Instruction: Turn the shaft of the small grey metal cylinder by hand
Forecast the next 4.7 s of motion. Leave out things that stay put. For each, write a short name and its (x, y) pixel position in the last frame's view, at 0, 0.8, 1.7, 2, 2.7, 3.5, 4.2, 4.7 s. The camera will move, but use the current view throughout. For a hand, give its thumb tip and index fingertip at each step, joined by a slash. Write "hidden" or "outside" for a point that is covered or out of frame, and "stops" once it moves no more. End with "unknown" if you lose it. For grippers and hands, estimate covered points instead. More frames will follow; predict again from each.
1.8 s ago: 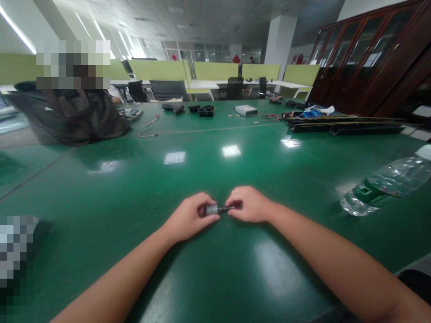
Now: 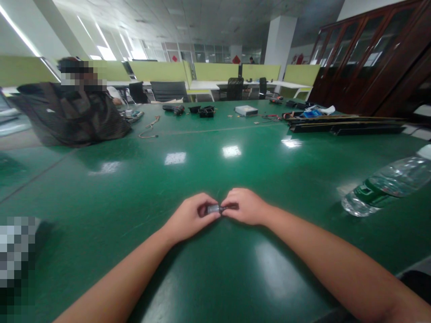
right hand: (223, 214)/(221, 210) (226, 215)/(222, 212) (232, 214)/(230, 211) (236, 212)/(235, 209) (223, 213)/(219, 209) (225, 212)/(221, 209) (232, 211)/(229, 208) (236, 210)/(233, 206)

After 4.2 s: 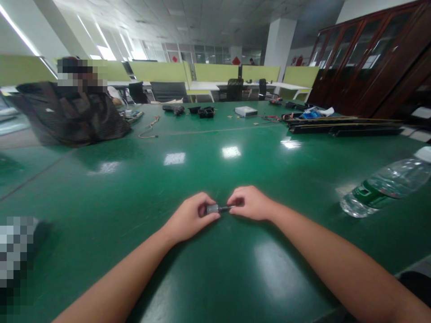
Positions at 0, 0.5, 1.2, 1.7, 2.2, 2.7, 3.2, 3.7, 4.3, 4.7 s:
right hand: (231, 212)/(229, 208) (235, 211)/(233, 207) (224, 213)/(219, 208) (224, 212)/(220, 209) (223, 213)/(220, 209) (227, 213)/(223, 211) (231, 213)/(229, 210) (235, 212)/(232, 209) (237, 211)/(234, 208) (225, 215)/(220, 208)

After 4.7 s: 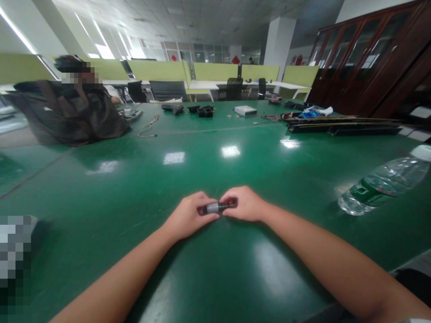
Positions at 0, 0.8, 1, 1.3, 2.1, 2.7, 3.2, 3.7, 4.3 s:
right hand: (224, 214)/(219, 206) (226, 211)/(221, 208) (226, 211)/(222, 208) (227, 211)/(223, 208) (231, 211)/(227, 208) (235, 209)/(232, 207) (232, 209)/(229, 206) (223, 212)/(220, 208) (224, 211)/(221, 208)

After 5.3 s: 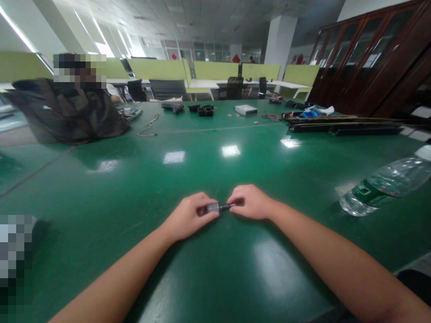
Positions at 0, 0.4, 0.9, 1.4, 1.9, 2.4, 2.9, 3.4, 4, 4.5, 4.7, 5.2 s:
right hand: (232, 210)/(228, 207) (234, 209)/(231, 207) (237, 208)/(233, 206) (243, 205)/(239, 202) (222, 211)/(218, 208) (225, 211)/(220, 207) (227, 212)/(222, 208) (229, 211)/(225, 208) (233, 210)/(229, 208) (242, 205)/(238, 203) (230, 210)/(227, 206) (223, 211)/(219, 208)

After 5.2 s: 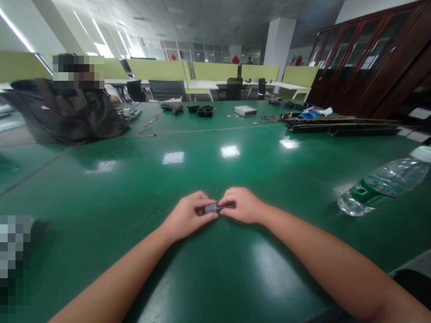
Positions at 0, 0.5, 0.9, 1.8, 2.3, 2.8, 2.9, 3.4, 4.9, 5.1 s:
right hand: (222, 212)/(218, 208) (222, 212)/(218, 209) (225, 212)/(220, 209) (231, 210)/(227, 209) (242, 206)/(237, 205) (221, 213)/(218, 210) (222, 212)/(219, 209) (224, 212)/(220, 209) (238, 208)/(234, 206) (241, 205)/(238, 202)

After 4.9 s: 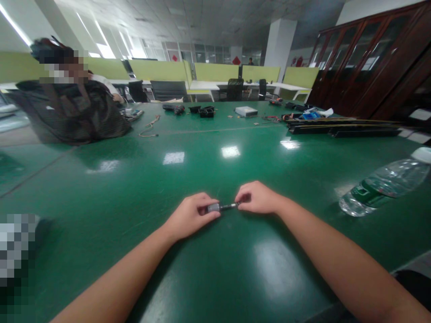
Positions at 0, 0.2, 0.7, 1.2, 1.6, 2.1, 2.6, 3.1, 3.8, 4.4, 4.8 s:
right hand: (240, 207)/(237, 205) (244, 204)/(240, 201) (223, 211)/(220, 206) (223, 212)/(220, 209) (226, 211)/(221, 208) (229, 211)/(225, 208) (233, 210)/(230, 208) (237, 209)/(234, 206) (223, 211)/(220, 208) (225, 212)/(221, 209) (226, 212)/(222, 209)

